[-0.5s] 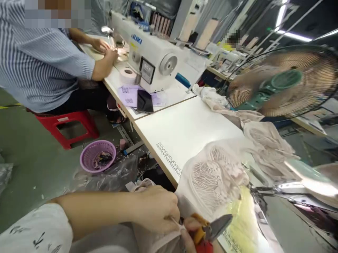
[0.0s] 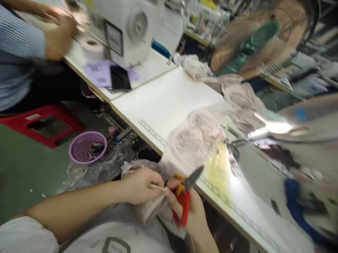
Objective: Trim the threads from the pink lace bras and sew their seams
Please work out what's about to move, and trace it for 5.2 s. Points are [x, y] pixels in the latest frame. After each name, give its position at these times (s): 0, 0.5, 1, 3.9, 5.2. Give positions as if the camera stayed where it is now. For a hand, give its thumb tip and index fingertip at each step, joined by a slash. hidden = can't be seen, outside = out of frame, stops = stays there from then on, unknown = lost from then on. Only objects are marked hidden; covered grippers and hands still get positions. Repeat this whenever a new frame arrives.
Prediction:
red and orange scissors: [184, 193] [177, 212] [172, 212] [204, 225] [201, 231]
pink lace bra: [151, 204] [156, 199] [156, 199] hidden [177, 212]
left hand: [163, 195]/[159, 198] [166, 186]/[158, 188] [165, 185]/[158, 187] unknown
right hand: [164, 193]/[168, 194] [176, 225]/[165, 213] [162, 223]/[172, 218] [177, 224]/[193, 228] [185, 228]/[199, 237]

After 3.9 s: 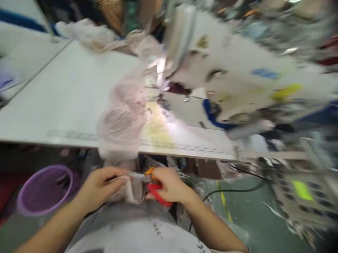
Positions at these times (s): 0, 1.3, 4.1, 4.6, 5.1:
red and orange scissors: [152, 184] [148, 193] hidden hidden [154, 183]
pink lace bra: hidden [123, 197] outside [2, 239] [78, 207]

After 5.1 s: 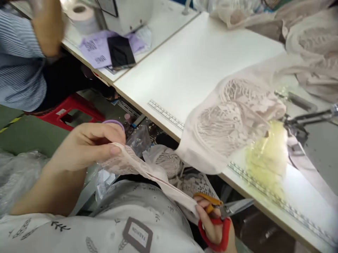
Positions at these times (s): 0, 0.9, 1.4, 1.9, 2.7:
red and orange scissors: [219, 214] outside outside [286, 238] [254, 200]
pink lace bra: [151, 176] [170, 181] [170, 192] [260, 87] [197, 130]
right hand: [196, 205]/[195, 205] [228, 224]/[239, 226] [249, 225]/[259, 241] unknown

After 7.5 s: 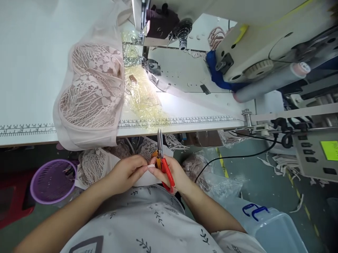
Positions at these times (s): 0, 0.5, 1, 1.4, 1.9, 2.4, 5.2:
red and orange scissors: [162, 162] [163, 160] [161, 175] [160, 175] [171, 167] [158, 172] [256, 165]
pink lace bra: [144, 177] [145, 176] [141, 176] [139, 177] [140, 174] [135, 176] [129, 172]
left hand: [147, 166]/[143, 175] [146, 169]/[144, 175] [138, 163]/[137, 170] [137, 161]/[136, 169] [135, 161]/[134, 168] [132, 160]/[131, 166] [115, 199]/[121, 189]
right hand: [146, 172]/[152, 169] [152, 172]/[155, 167] [151, 191]/[159, 173] [149, 186]/[163, 176] [165, 178]/[163, 168] [149, 187]/[162, 172] [236, 168]/[238, 165]

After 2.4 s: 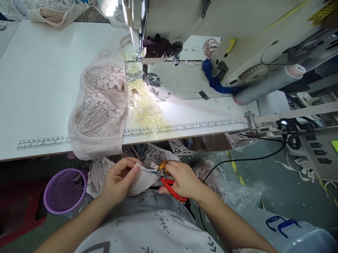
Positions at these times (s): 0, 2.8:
red and orange scissors: [164, 178] [264, 169]
pink lace bra: [142, 182] [135, 178]
left hand: [138, 166]/[137, 172] [123, 206]/[128, 196]
right hand: [156, 193]/[168, 178] [243, 172]/[246, 169]

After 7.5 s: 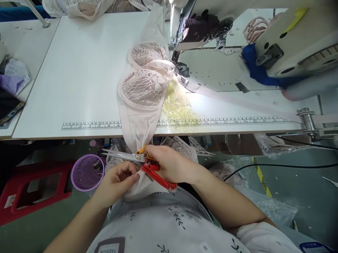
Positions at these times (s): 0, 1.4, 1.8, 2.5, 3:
red and orange scissors: [146, 164] [159, 188] [158, 184] [159, 168] hidden
pink lace bra: [142, 186] [134, 185] [132, 183] [140, 191] [128, 184]
left hand: [139, 175]/[136, 178] [135, 169]/[131, 175] [134, 167]/[131, 174] [137, 188]/[133, 181] [119, 174]/[120, 176]
right hand: [145, 173]/[152, 165] [150, 197]/[165, 193] [148, 191]/[163, 188] [144, 184]/[149, 182] unknown

